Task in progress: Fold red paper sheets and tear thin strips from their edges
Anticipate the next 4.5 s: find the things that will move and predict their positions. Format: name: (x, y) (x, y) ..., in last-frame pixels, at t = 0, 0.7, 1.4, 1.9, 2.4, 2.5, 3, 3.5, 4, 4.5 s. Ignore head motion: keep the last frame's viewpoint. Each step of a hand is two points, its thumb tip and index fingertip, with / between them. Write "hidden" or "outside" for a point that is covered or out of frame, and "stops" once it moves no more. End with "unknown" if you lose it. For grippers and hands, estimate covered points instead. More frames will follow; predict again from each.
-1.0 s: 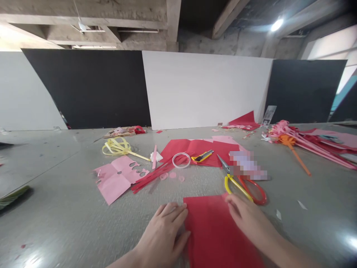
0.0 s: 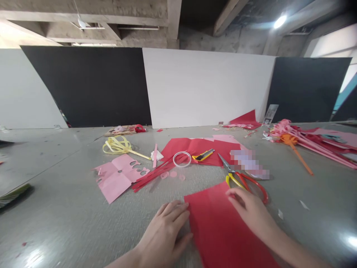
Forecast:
left hand: (187, 233)/(195, 215) (194, 231)/(197, 220) (194, 231)/(197, 217) (194, 229)/(198, 220) (194, 230)/(198, 220) (194, 230)/(198, 219) (191, 227)/(197, 213) (194, 231)/(198, 221) (193, 229)/(197, 217) (190, 226)/(198, 217)
right hand: (232, 196)/(227, 197) (235, 202)/(228, 201) (232, 198)/(225, 198) (235, 204)/(231, 207) (236, 207)/(233, 209) (236, 208)/(235, 211) (235, 213)/(233, 212) (230, 201)/(228, 201) (237, 208)/(234, 211) (238, 210)/(234, 213)

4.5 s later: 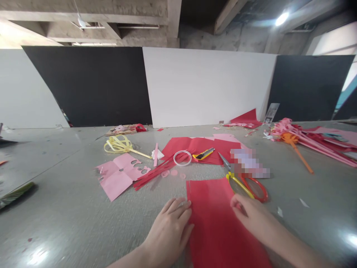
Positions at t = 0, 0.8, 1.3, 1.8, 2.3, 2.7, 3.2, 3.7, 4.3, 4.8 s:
red paper sheet: (220, 226) (221, 223) (221, 226) (220, 221) (219, 222) (223, 227) (221, 218) (219, 219) (219, 214) (219, 220)
left hand: (190, 223)/(198, 214) (190, 223)/(199, 216) (192, 222)/(200, 217) (192, 226)/(197, 216) (194, 224)/(198, 222) (195, 224)/(199, 223) (191, 224)/(197, 220) (193, 227)/(196, 219) (196, 228)/(199, 224) (197, 231)/(198, 222)
right hand: (238, 207)/(234, 210) (234, 199)/(231, 201) (239, 209)/(235, 210) (232, 197)/(228, 196) (235, 204)/(229, 200) (240, 210)/(233, 206) (234, 200)/(230, 202) (238, 210)/(228, 204) (235, 203)/(226, 193) (235, 207)/(229, 205)

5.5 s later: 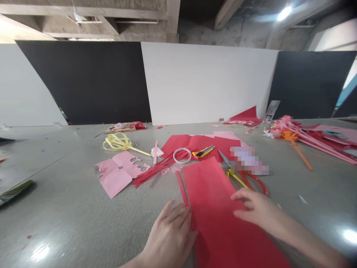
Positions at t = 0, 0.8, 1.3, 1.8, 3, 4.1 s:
red paper sheet: (220, 216) (216, 214) (217, 216) (213, 208) (218, 216) (217, 210)
left hand: (195, 228)/(197, 215) (197, 228)/(196, 217) (195, 229)/(196, 217) (193, 226)/(195, 222) (195, 227)/(198, 226) (200, 231)/(200, 226)
right hand: (237, 210)/(232, 201) (236, 209)/(228, 203) (240, 214)/(231, 205) (236, 203)/(226, 193) (242, 215)/(236, 207) (238, 206)/(232, 200)

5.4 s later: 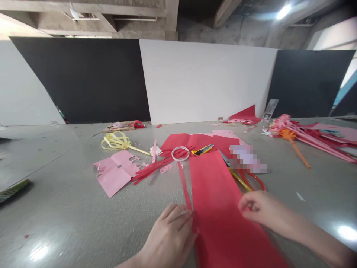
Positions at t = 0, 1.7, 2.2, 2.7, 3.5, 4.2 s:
red paper sheet: (220, 210) (223, 167) (227, 170) (217, 181) (215, 183) (224, 187)
thin white tape roll: (180, 153) hidden hidden (173, 150) (172, 162) (173, 162)
left hand: (197, 229)/(201, 223) (185, 142)/(182, 135) unknown
right hand: (249, 212)/(241, 212) (256, 178)/(250, 169) (244, 176)/(241, 171) (236, 183)/(233, 177) (233, 184)/(230, 178) (247, 182)/(240, 175)

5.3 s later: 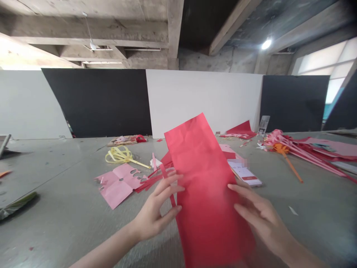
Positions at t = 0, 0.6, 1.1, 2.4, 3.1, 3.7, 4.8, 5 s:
red paper sheet: (208, 190) (210, 206) (210, 207) (215, 211) (214, 209) (213, 212) (217, 214) (215, 214)
left hand: (177, 204)/(185, 192) (188, 231)/(192, 229) (188, 232)/(196, 221) (186, 233)/(195, 218) (190, 232)/(194, 229) (191, 230)/(195, 230) stops
right hand: (236, 203)/(227, 187) (229, 204)/(220, 194) (227, 202)/(223, 197) (239, 220)/(241, 213) (232, 212)/(236, 209) (235, 219)/(232, 219) (239, 224)/(239, 227) (238, 214)/(234, 216)

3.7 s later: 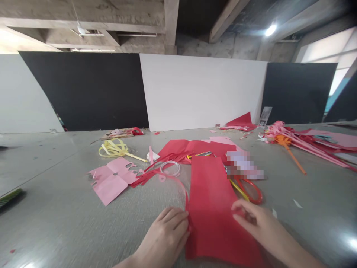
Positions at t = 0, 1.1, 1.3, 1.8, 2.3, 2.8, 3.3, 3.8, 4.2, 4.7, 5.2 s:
red paper sheet: (213, 207) (217, 210) (216, 210) (216, 207) (213, 196) (208, 195) (209, 201) (210, 201) (215, 204) (216, 206) (218, 208)
left hand: (189, 228)/(194, 227) (188, 228)/(195, 227) (189, 230)/(194, 230) (189, 230)/(195, 229) (187, 231)/(195, 226) (190, 234)/(198, 230) (183, 248)/(200, 232) (182, 260)/(199, 232) stops
right hand: (236, 214)/(233, 213) (241, 219)/(241, 222) (240, 210)/(236, 210) (241, 216)/(229, 202) (240, 212)/(226, 198) (240, 206)/(229, 197) (239, 208)/(233, 209) (240, 211)/(236, 214) (245, 221)/(239, 222) (247, 226)/(241, 227) (249, 228)/(245, 231)

